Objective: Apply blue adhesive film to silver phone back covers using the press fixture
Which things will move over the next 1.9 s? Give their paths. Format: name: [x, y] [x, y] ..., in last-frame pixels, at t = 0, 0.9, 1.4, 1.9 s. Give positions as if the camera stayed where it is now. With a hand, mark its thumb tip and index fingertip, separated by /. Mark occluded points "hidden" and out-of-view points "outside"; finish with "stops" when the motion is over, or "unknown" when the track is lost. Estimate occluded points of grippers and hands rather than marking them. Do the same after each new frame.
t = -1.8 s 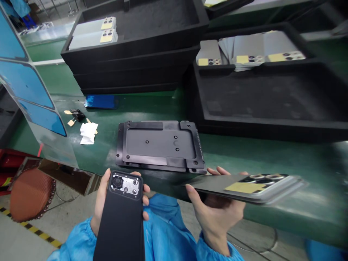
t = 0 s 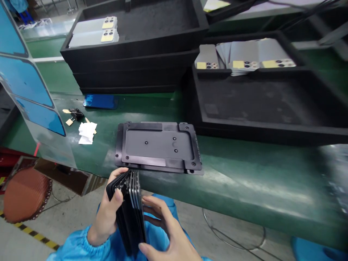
stack of phone back covers, black inner side showing: [124, 214] [117, 219] stops
stack of silver phone back covers: [138, 212] [175, 218] [173, 218] [171, 218]
left hand: [119, 186]/[126, 171] [115, 168]/[135, 178] [122, 171]/[135, 178] [122, 171]/[136, 179]
right hand: [140, 243]/[140, 200] outside/[143, 204] outside/[152, 205] outside/[156, 202]

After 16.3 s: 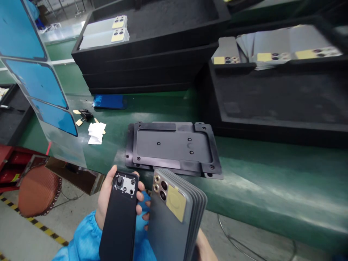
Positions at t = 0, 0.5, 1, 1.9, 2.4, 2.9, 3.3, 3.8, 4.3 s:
stack of phone back covers, black inner side showing: [120, 217] [118, 218] [122, 217] [123, 217] [120, 217] [130, 217] [133, 217] [133, 218] [121, 218]
stack of silver phone back covers: [174, 217] [173, 217] [172, 217] [171, 216] [171, 216] [173, 216] [171, 214] [167, 213] [170, 214]
left hand: [122, 166]/[136, 176] [122, 166]/[135, 175] [118, 166]/[137, 177] [120, 165]/[136, 173] [122, 166]/[137, 175] [114, 172]/[134, 170] [118, 173]/[128, 170] [115, 172]/[137, 171] [123, 164]/[139, 174]

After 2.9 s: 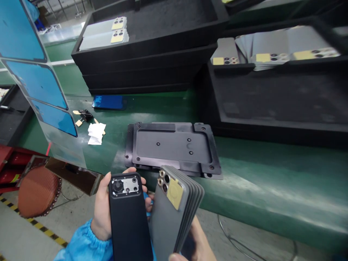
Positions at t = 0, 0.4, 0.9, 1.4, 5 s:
stack of phone back covers, black inner side showing: [130, 217] [133, 218] [133, 219] [121, 218] [125, 215]
left hand: [114, 172]/[134, 170] [118, 174]/[128, 170] [115, 172]/[137, 172] [123, 165]/[139, 175] [129, 167]/[142, 174]
right hand: [173, 254]/[163, 193] [169, 252]/[160, 199] [162, 244]/[161, 193] [168, 248]/[165, 194] outside/[163, 198]

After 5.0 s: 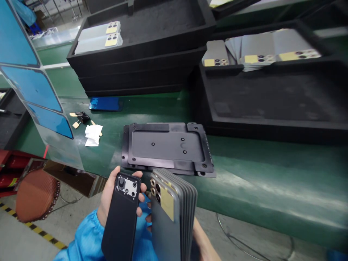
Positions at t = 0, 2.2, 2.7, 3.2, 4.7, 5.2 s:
stack of phone back covers, black inner side showing: [122, 216] [135, 219] [135, 217] [125, 223] [125, 221] [127, 214]
stack of silver phone back covers: [172, 217] [193, 216] [186, 213] hidden [193, 215] [145, 211]
left hand: [126, 168]/[138, 174] [139, 190]/[157, 190] [137, 187]/[156, 189] [127, 169]/[143, 181] [126, 167]/[141, 177] [118, 181]/[127, 169]
right hand: outside/[160, 198] [208, 252]/[173, 197] [203, 242]/[169, 193] unknown

